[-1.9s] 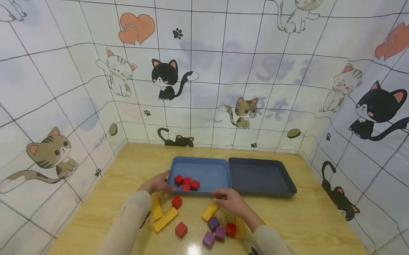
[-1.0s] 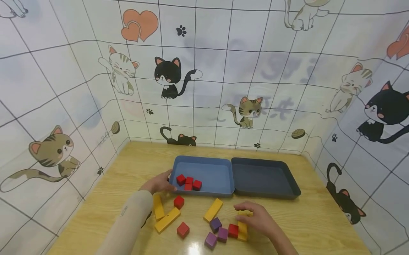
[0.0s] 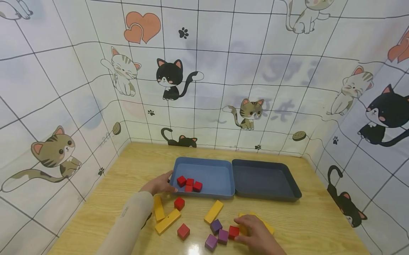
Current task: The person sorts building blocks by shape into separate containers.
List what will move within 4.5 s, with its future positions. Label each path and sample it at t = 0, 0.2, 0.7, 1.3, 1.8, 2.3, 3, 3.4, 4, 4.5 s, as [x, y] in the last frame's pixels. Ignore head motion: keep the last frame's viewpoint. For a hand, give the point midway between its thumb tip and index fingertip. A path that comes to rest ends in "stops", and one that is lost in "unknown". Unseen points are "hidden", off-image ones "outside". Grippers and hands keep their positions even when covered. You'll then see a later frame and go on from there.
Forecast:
red cube: [234, 232] [234, 232] [234, 232] [235, 222] [234, 216] [233, 210] [230, 203] [228, 198] [222, 191] [217, 183]
right hand: [236, 230] [236, 232] [237, 235] [237, 224] [237, 217] [236, 211] [233, 202] [230, 198] [225, 190] [220, 183]

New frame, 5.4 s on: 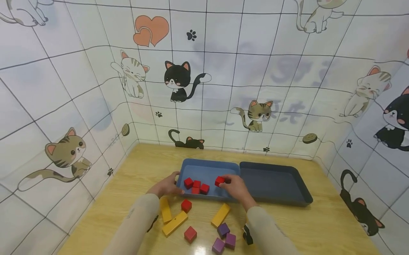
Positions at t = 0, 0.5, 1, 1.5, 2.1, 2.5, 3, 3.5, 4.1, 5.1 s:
red cube: [220, 182] [210, 182] stops
purple cube: [230, 241] [230, 241] [230, 241] [230, 241] [230, 241] [230, 241] [230, 241] [230, 241] [230, 240] [230, 212]
right hand: [222, 182] [217, 178] [221, 177] [226, 180] [227, 187] [227, 199] [231, 221] [235, 239] [234, 245] [232, 213]

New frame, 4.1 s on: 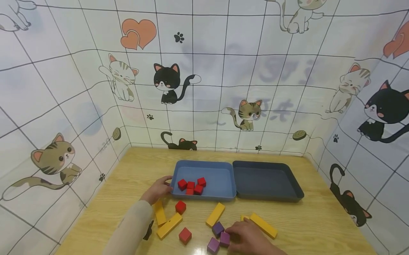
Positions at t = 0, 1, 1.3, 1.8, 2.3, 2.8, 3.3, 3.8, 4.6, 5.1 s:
purple cube: [225, 239] [224, 210] [222, 200] [218, 186] [216, 179] [213, 177] [211, 179] stops
right hand: [229, 244] [225, 212] [224, 201] [221, 187] [219, 180] [216, 178] [215, 177] [214, 178] [218, 190] [221, 210]

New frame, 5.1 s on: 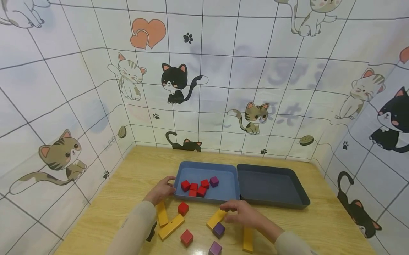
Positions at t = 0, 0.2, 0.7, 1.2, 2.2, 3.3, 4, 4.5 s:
dark purple cube: [219, 230] [219, 230] [219, 230] [219, 232] [219, 224] [219, 192] [217, 185] [216, 186]
right hand: [224, 213] [224, 220] [222, 226] [224, 231] [222, 224] [222, 193] [221, 185] [220, 182]

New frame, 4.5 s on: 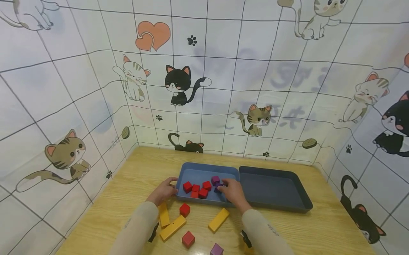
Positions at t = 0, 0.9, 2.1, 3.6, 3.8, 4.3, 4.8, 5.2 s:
red cube: [185, 210] [185, 210] [185, 211] [188, 205] [192, 201] [209, 187] [225, 179] [231, 178]
right hand: [222, 184] [214, 185] [190, 208] [190, 207] [194, 201] [211, 187] [227, 178] [233, 177]

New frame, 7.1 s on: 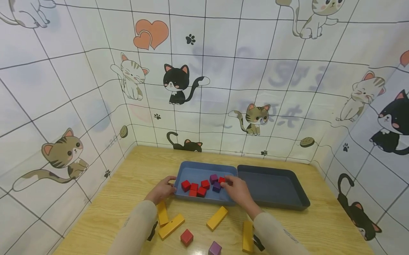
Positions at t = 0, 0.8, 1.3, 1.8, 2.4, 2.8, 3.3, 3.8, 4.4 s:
purple cube: [215, 249] [215, 249] [215, 249] [215, 249] [215, 245] [215, 239] [219, 217] [225, 199] [227, 187]
right hand: [225, 181] [223, 205] [221, 224] [220, 246] [219, 246] [217, 242] [221, 218] [228, 199] [229, 188]

